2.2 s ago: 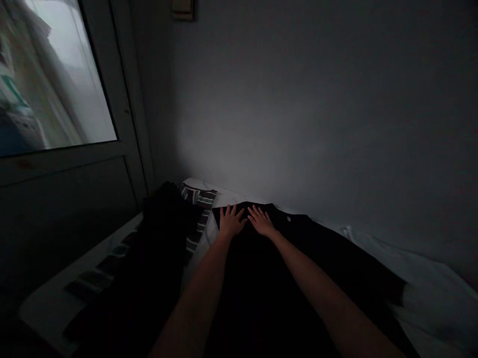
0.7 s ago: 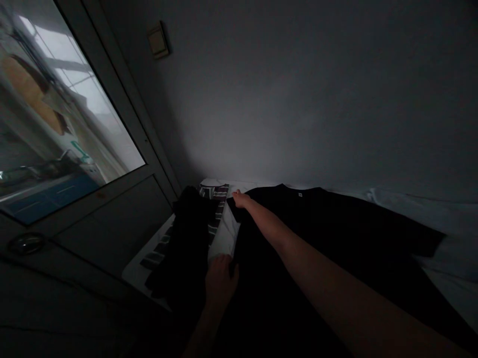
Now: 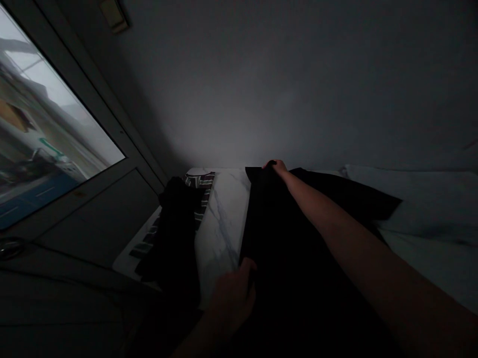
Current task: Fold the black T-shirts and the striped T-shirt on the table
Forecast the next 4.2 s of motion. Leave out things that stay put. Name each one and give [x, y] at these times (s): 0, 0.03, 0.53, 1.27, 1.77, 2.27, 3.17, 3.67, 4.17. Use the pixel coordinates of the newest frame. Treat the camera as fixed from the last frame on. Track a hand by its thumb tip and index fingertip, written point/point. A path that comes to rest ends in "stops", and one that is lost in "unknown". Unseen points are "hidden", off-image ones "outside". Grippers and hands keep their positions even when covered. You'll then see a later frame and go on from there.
black T-shirt with white neck label: [306, 264] [308, 266] [310, 267] [300, 252] [297, 247] [307, 260] [322, 255] [321, 260] [304, 258]
left hand: [248, 283]/[254, 272] [252, 286]/[259, 274] [279, 301]/[288, 286] [264, 189]/[264, 184] [269, 181]/[266, 174] [271, 182]/[267, 175] [252, 347]/[259, 324] outside [285, 223]/[286, 206]
right hand: [267, 166]/[263, 167] [269, 167]/[265, 168] [283, 175]/[278, 174] [275, 183]/[283, 181] [285, 192]/[286, 191] [285, 189]/[292, 191] [281, 340]/[273, 339] outside [319, 249]/[310, 228]

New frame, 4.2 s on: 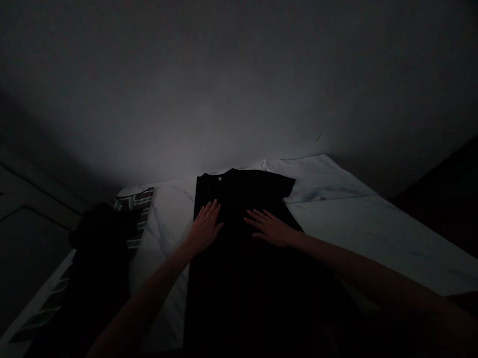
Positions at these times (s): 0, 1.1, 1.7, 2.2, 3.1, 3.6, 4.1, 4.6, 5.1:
black T-shirt with white neck label: [243, 249] [236, 234] [237, 239] [238, 239] [239, 232] [246, 242] [245, 246] [231, 245] [231, 242]
left hand: [222, 223]/[221, 207] [207, 183]/[212, 179] [216, 190]/[216, 182] stops
right hand: [252, 236]/[244, 220] [227, 205]/[222, 201] [222, 209]/[220, 208] [235, 186]/[234, 185] [286, 180]/[290, 179] [268, 174]/[267, 172] [283, 213]/[286, 211] [248, 227]/[244, 222] [238, 208]/[237, 212]

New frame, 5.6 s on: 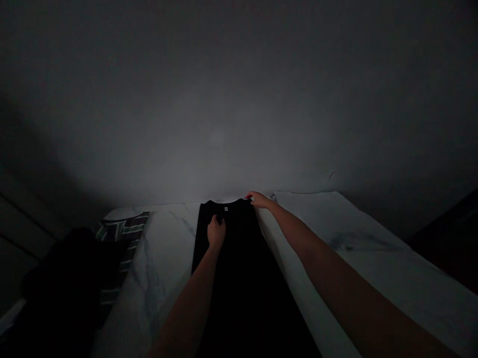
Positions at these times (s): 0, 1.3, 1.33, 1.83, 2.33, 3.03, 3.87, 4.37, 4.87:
black T-shirt with white neck label: [235, 278] [240, 297] [240, 298] [237, 307] [245, 315] [245, 334] [247, 324] [247, 324] [264, 349]
left hand: [222, 220]/[218, 217] [222, 221]/[220, 216] [222, 221]/[220, 216] [225, 219]/[223, 215] outside outside outside outside unknown
right hand: [252, 203]/[245, 200] [239, 224]/[240, 215] [240, 226]/[240, 217] [243, 254]/[244, 235] outside outside outside outside [312, 318]/[302, 318]

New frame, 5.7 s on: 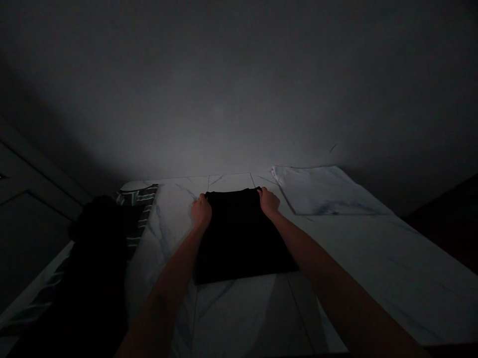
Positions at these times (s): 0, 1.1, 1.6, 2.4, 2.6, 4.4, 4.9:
black T-shirt with white neck label: [240, 236] [240, 234] [238, 231] [313, 188] [314, 188] [319, 194] [319, 194]
plain black T-shirt: [107, 278] [107, 278] [107, 278] [107, 278] [107, 278] [94, 314] [67, 295]
left hand: [205, 199]/[206, 198] [208, 209]/[201, 199] [214, 220]/[211, 204] [289, 187]/[281, 177] [289, 194]/[282, 183] [135, 229]/[134, 223] [162, 221]/[165, 217]
right hand: [259, 190]/[261, 191] [262, 201]/[266, 196] [266, 210]/[262, 207] [336, 181]/[335, 183] [333, 188]/[335, 186] unknown

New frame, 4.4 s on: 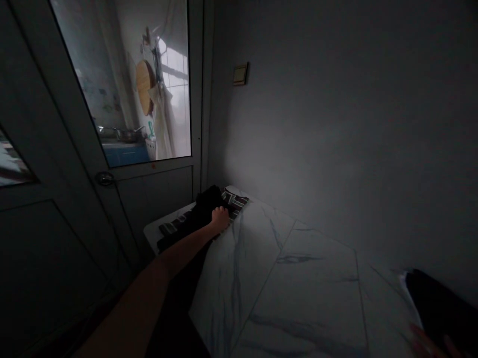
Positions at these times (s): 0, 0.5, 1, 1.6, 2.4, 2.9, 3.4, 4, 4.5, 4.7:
plain black T-shirt: [194, 254] [205, 233] [257, 297] [284, 339] [386, 267] outside [384, 340] [289, 294] [291, 289] [291, 295]
left hand: [228, 219]/[228, 214] [254, 230]/[256, 227] outside [275, 245]/[279, 242] [301, 137]/[298, 131] [271, 174]/[262, 170] [289, 158]/[281, 156] [275, 212]/[279, 212] [286, 210]/[288, 210] [297, 238]/[300, 227]

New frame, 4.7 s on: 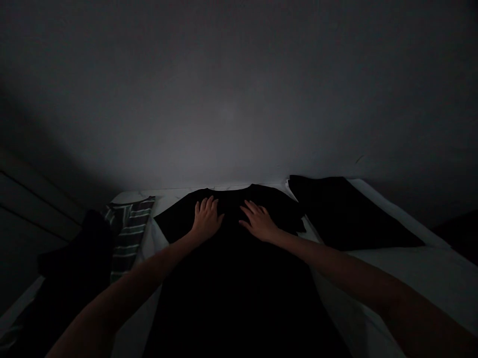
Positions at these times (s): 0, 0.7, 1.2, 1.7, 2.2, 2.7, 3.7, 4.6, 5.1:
plain black T-shirt: [235, 268] [235, 268] [243, 272] [246, 279] [246, 279] [245, 270] [246, 275] [234, 272] [227, 265]
left hand: [219, 213]/[217, 200] [185, 341]/[196, 306] outside outside/[181, 331] [184, 256]/[184, 242] [169, 219]/[162, 218] [160, 210]/[161, 208] [268, 214]/[268, 203] [294, 218]/[284, 205]
right hand: [242, 219]/[241, 207] [281, 336]/[267, 297] outside/[342, 329] [331, 341]/[312, 306] [262, 278]/[254, 254] [189, 232]/[194, 215] [181, 260]/[173, 244] [306, 206]/[307, 204] [310, 195]/[307, 195]

